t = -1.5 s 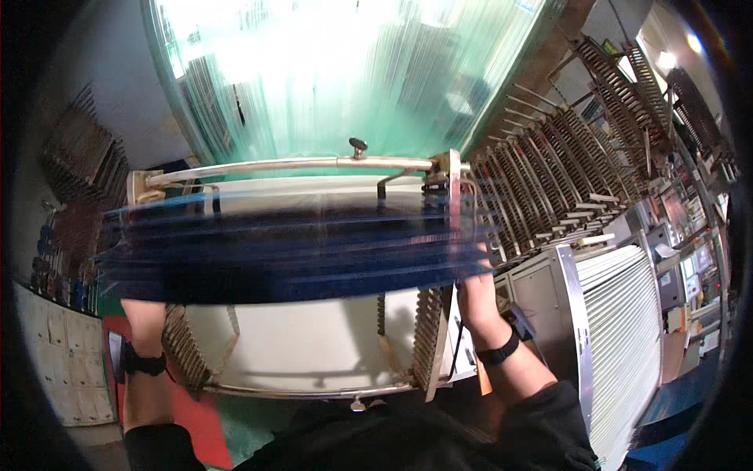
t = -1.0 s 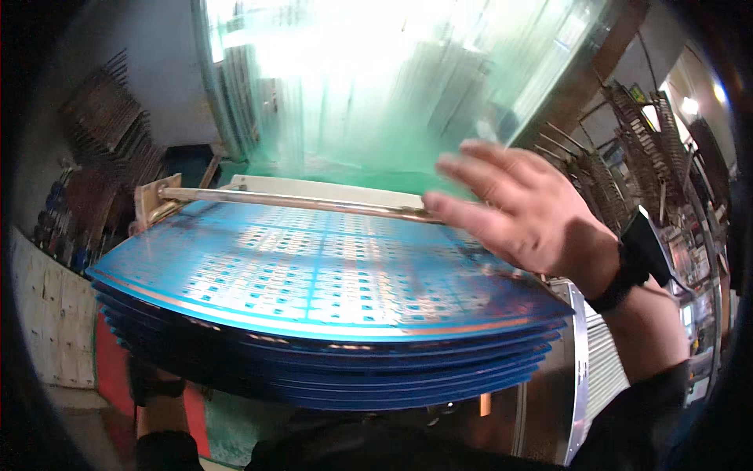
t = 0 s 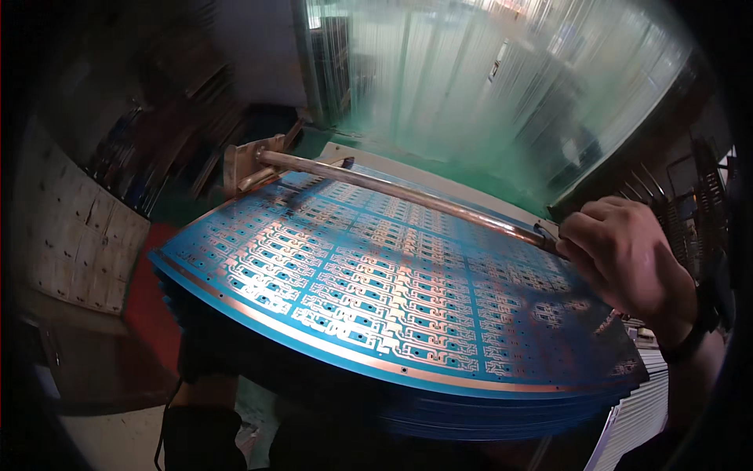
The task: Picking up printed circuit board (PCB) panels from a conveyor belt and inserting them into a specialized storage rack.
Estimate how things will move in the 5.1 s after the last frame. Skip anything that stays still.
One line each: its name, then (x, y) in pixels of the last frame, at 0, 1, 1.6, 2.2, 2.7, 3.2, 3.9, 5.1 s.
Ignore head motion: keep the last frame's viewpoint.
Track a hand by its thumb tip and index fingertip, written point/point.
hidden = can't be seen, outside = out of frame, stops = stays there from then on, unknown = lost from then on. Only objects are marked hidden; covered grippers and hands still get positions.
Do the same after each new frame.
slotted metal rack with blue PCB panels: (382, 300) (407, 302) (456, 319) (412, 270) (403, 285) (403, 288) (401, 287) (398, 293)
left hand: (243, 170)/(277, 155) (248, 160)/(275, 136) (234, 209)/(232, 179) (310, 200)/(302, 167) (316, 212)/(308, 180) (312, 216)/(312, 188) (297, 219)/(300, 186) (301, 222)/(306, 193)
right hand: (571, 245)/(588, 244) (570, 272)/(595, 240) (666, 233)/(648, 214) (561, 306)/(569, 290) (533, 305)/(547, 290) (531, 313)/(542, 307) stops

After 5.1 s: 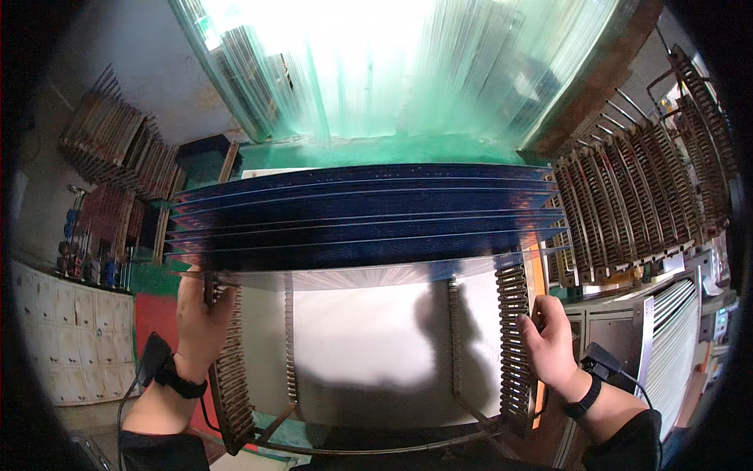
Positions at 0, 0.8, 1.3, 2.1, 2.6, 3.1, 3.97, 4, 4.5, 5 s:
left hand: (224, 294)/(214, 263) (225, 294)/(210, 257) (222, 276)/(209, 242) (192, 288)/(170, 263) (190, 282)/(160, 260) (190, 282)/(159, 260) (197, 285)/(165, 262) (198, 286)/(166, 262) (209, 307)/(190, 271) (229, 303)/(197, 272)
right hand: (521, 320)/(532, 309) (518, 319)/(530, 308) (512, 310)/(522, 301) (631, 361)/(645, 336) (635, 361)/(646, 338) (637, 361)/(645, 339) (638, 363)/(646, 339) (638, 363)/(646, 340) (637, 356)/(643, 337) (636, 356)/(649, 337)

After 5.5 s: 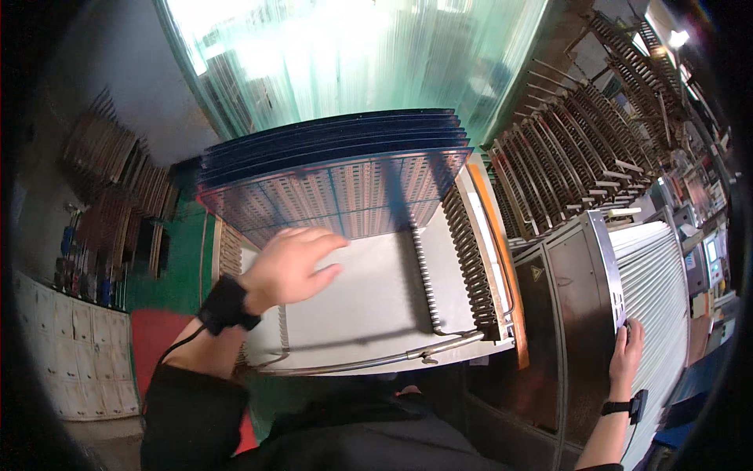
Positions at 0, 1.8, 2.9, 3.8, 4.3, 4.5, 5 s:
stack of blue PCB panels: hidden hidden hidden hidden (709, 354) (691, 341) (666, 320)
left hand: (339, 269)/(342, 244) (627, 351)/(634, 342) (629, 357)/(633, 346) (664, 342)/(685, 309) (678, 324)/(686, 292) (674, 322)/(679, 299) (673, 311)/(675, 294)

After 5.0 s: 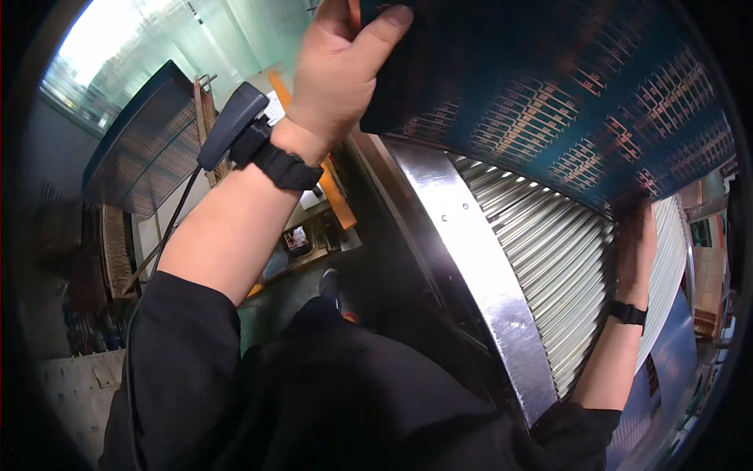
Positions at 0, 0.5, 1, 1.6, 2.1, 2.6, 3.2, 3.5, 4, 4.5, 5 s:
stack of blue PCB panels: (541, 88) (423, 61) (134, 50) (61, 138) (68, 133) (70, 112) (91, 122) (94, 120) (106, 112) (94, 126) (110, 116)
left hand: (394, 11)/outside (231, 48)/(253, 40) (83, 155)/(99, 137) (56, 198)/(63, 185) (52, 203)/(57, 191) (41, 189)/(44, 178) (60, 200)/(59, 192) (51, 208)/(54, 202) (52, 199)/(54, 194) (56, 200)/(57, 194) (62, 200)/(64, 196)
right hand: (652, 202)/(639, 181) (667, 143)/(651, 128) unknown

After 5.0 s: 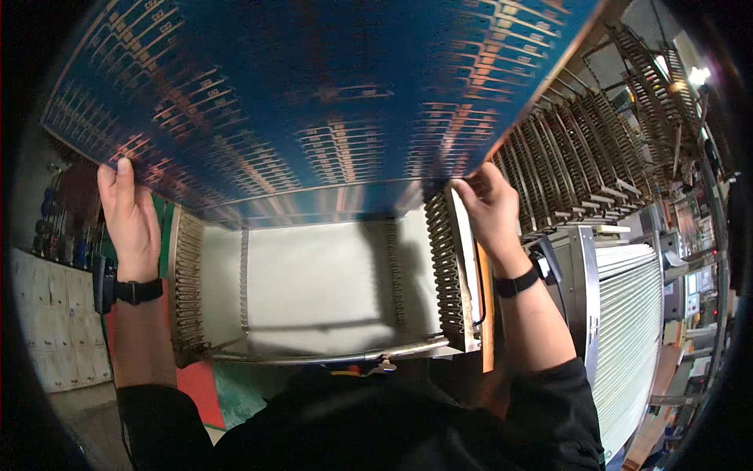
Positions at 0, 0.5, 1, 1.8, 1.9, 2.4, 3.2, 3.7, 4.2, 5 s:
stack of blue PCB panels: (318, 94) (291, 105) (312, 103) (285, 90) (287, 86) (306, 102) (300, 111) (310, 131) (309, 168) (312, 192)
left hand: (123, 156)/(129, 147) (118, 167)/(123, 146) (126, 168)/(133, 155) (113, 163)/(118, 142) (117, 165)/(121, 144) (127, 173)/(130, 158) (127, 189)/(130, 181) (124, 196)/(125, 200) (132, 219)/(124, 197) (382, 366)/(373, 337)
right hand: (458, 182)/(468, 171) (477, 188)/(479, 175) (454, 188)/(460, 177) (491, 182)/(494, 172) (491, 182)/(494, 170) (461, 194)/(465, 185) (470, 209)/(478, 204) (460, 206)/(468, 194) (459, 215)/(464, 203) (441, 224)/(451, 189)

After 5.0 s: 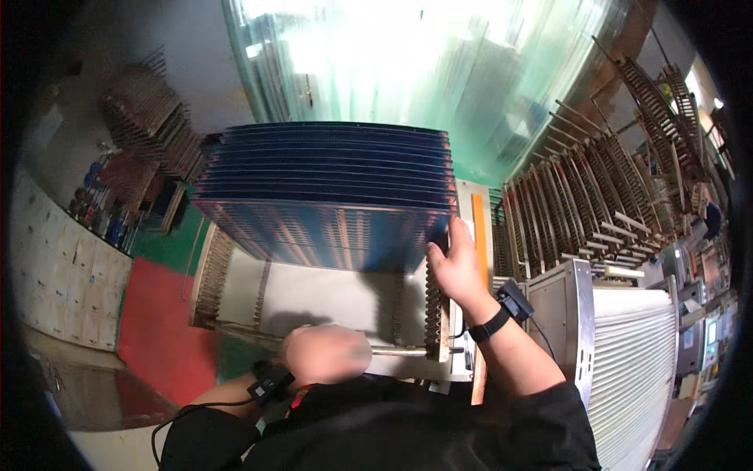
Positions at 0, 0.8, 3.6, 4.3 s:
left hand: (365, 365)/(362, 338) (359, 377)/(374, 362) (555, 410)/(567, 384) outside
right hand: (436, 247)/(448, 217) (455, 246)/(458, 223) outside unknown

